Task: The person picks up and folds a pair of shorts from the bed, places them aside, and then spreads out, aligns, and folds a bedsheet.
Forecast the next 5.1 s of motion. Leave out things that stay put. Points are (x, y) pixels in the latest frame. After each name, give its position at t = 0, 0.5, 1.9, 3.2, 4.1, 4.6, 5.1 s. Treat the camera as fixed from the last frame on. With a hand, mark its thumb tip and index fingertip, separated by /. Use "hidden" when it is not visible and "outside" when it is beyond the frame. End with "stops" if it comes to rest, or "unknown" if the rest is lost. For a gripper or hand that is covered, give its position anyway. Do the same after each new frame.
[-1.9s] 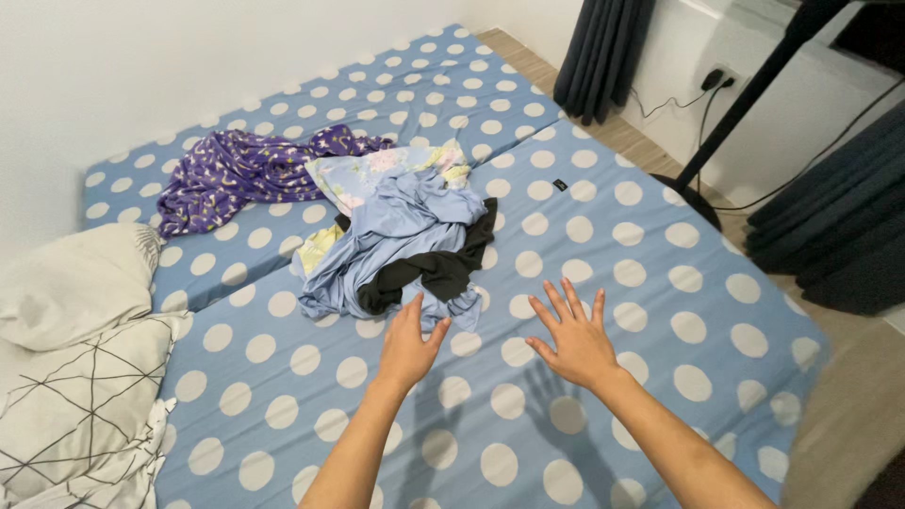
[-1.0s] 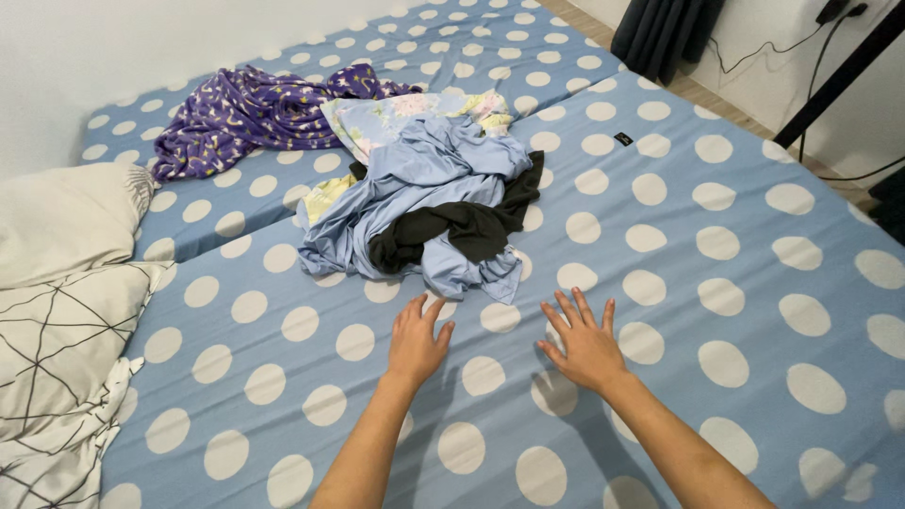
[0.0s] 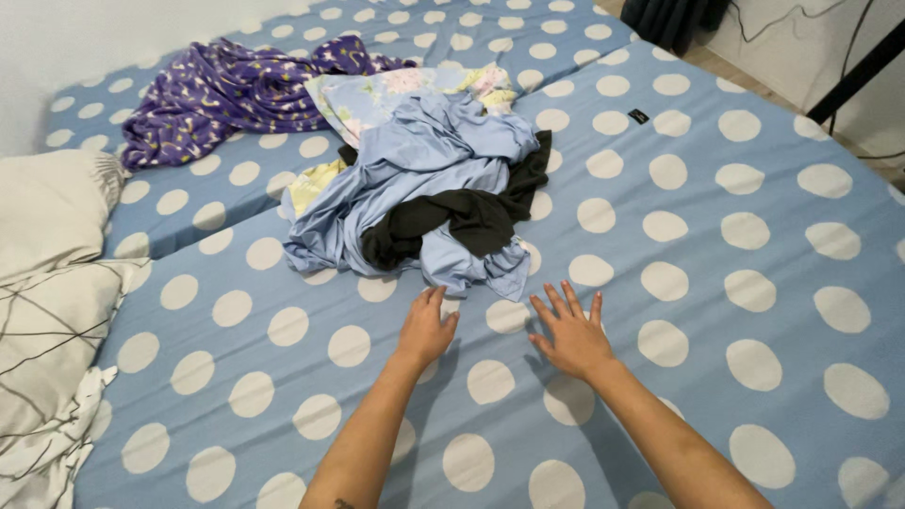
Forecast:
dark olive shorts: (460, 215) (460, 215) (473, 215) (556, 189) (550, 300) stops
light blue floral bedsheet: (417, 170) (409, 166) (409, 187) (527, 330) (419, 314) (426, 315) (448, 294)
left hand: (456, 314)/(441, 285) (456, 285)/(438, 273) (534, 349)/(539, 343) (555, 432)/(558, 355) (243, 270)/(279, 244) (482, 333)/(454, 294) (480, 373)/(471, 339)
right hand: (533, 339)/(534, 297) (554, 338)/(559, 299) (545, 363)/(546, 310) (754, 454)/(707, 403) (542, 370)/(532, 345) (549, 349)/(552, 337) (570, 328)/(574, 324)

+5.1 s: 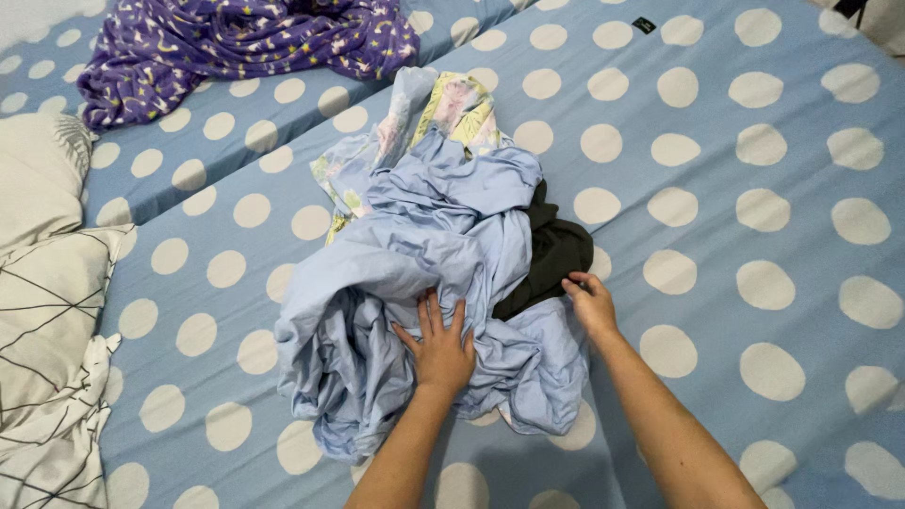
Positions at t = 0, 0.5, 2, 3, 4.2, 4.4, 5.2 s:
left hand: (471, 335)/(460, 301) (470, 337)/(454, 301) (850, 318)/(841, 66) unknown
right hand: (565, 282)/(570, 276) (565, 267)/(558, 266) outside unknown

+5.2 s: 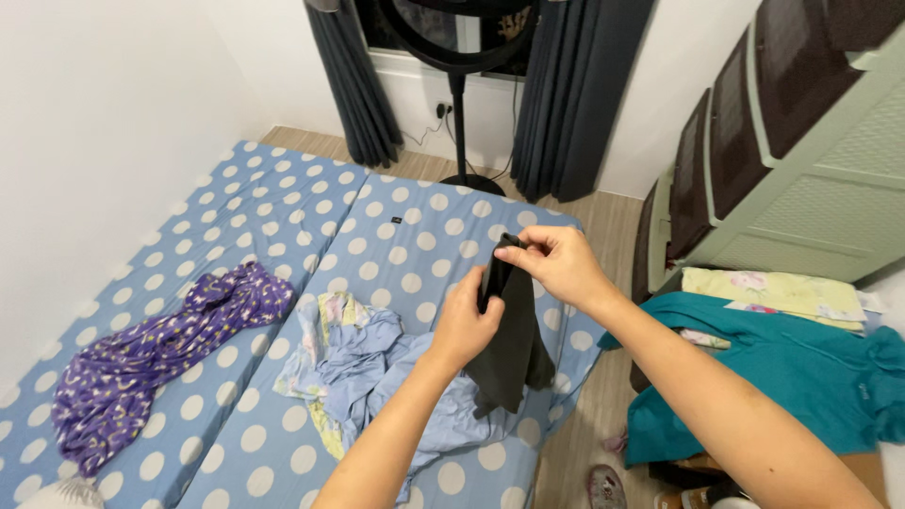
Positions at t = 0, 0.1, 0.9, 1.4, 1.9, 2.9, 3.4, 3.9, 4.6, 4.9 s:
dark olive shorts: (509, 336) (519, 333) (651, 261) (742, 247) (763, 248) (750, 262) (769, 259) (725, 260) (767, 276) (749, 284)
left hand: (495, 296)/(492, 270) (500, 298)/(496, 272) (573, 255)/(560, 252) (593, 252)/(605, 256) (567, 271)/(576, 268) (530, 202)/(536, 204) (622, 216)/(598, 213) (571, 172)/(563, 173) (670, 252)/(651, 237) (666, 229)/(656, 235)
right hand: (503, 252)/(518, 262) (517, 243)/(535, 255) (778, 144)/(769, 146) (876, 133)/(895, 138) outside outside outside outside outside outside/(884, 206)

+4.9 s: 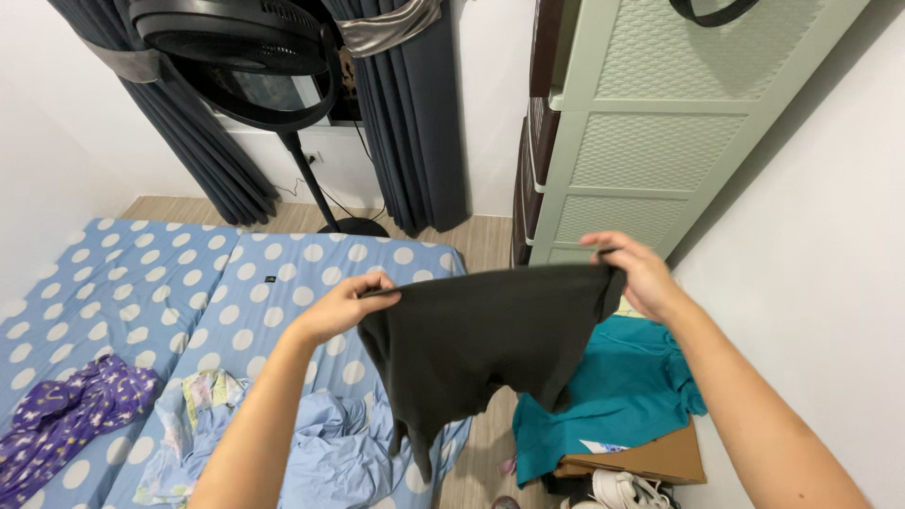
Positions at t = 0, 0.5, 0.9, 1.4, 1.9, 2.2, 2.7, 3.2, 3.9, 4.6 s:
dark olive shorts: (481, 336) (495, 345) (531, 335) (572, 352) (629, 331) (633, 348) (598, 325) (482, 336) (536, 335) (560, 338)
left hand: (396, 298)/(392, 303) (453, 278)/(444, 266) (522, 313)/(518, 294) (602, 291)/(596, 260) (628, 400)/(623, 361) (608, 412)/(611, 393) (522, 365)/(511, 331) (508, 303)/(491, 264) (517, 317)/(503, 286) (475, 339)/(475, 322)
right hand: (604, 255)/(585, 241) (548, 319)/(549, 305) (572, 284)/(569, 278) (587, 312)/(589, 301) (687, 280)/(667, 270) (709, 264)/(685, 262) (693, 277)/(703, 266) (494, 360)/(508, 289) (537, 317)/(533, 285) (615, 302)/(614, 291)

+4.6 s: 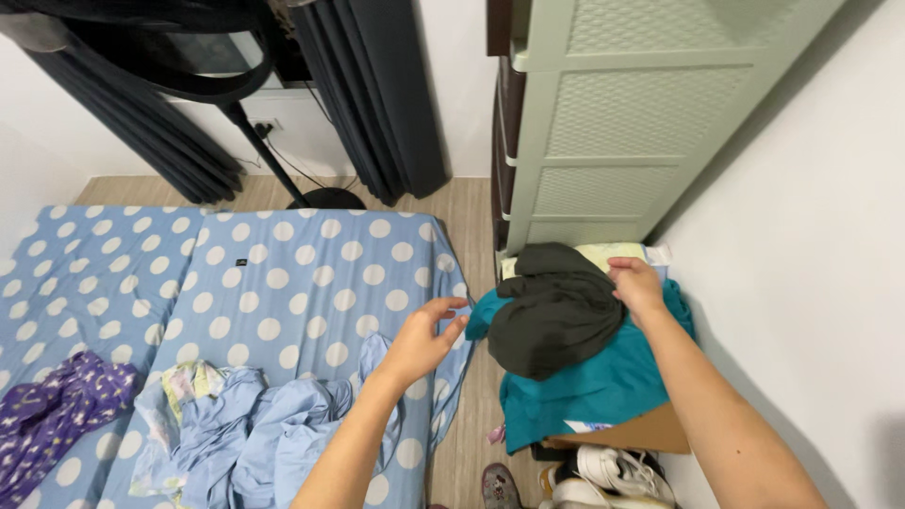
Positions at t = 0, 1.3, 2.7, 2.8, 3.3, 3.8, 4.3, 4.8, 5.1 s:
dark olive shorts: (556, 311) (504, 317) hidden hidden hidden hidden hidden hidden hidden
light blue floral bedsheet: (269, 431) (269, 431) (269, 431) (269, 431) (269, 431) (269, 431) (269, 431) (252, 454) (240, 448)
left hand: (466, 320)/(466, 301) (207, 392)/(206, 378) (108, 400)/(113, 392) (122, 397)/(126, 390) (173, 398)/(174, 391) (230, 410)/(229, 405) (279, 423)/(271, 431) (297, 437)/(295, 443) (273, 427)/(272, 431)
right hand: (613, 272)/(612, 260) (321, 278)/(312, 276) (194, 313)/(189, 316) (203, 315)/(199, 318) (228, 327)/(225, 329) (268, 349)/(264, 352) (295, 367)/(291, 366) (302, 368)/(299, 368) (295, 359)/(292, 360)

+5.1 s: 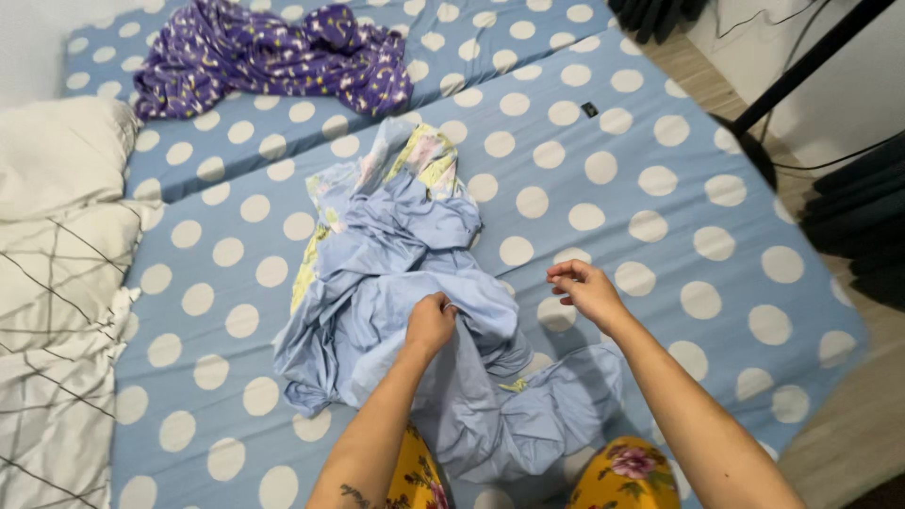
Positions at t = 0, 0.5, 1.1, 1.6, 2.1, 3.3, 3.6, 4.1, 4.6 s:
light blue floral bedsheet: (417, 311) (348, 179) hidden hidden hidden hidden hidden hidden hidden
left hand: (453, 307)/(447, 309) (480, 241)/(475, 248) (613, 7)/(602, 30) unknown
right hand: (558, 281)/(552, 276) (635, 249)/(625, 241) (651, 268)/(653, 183) (709, 288)/(698, 256) outside/(859, 151) unknown

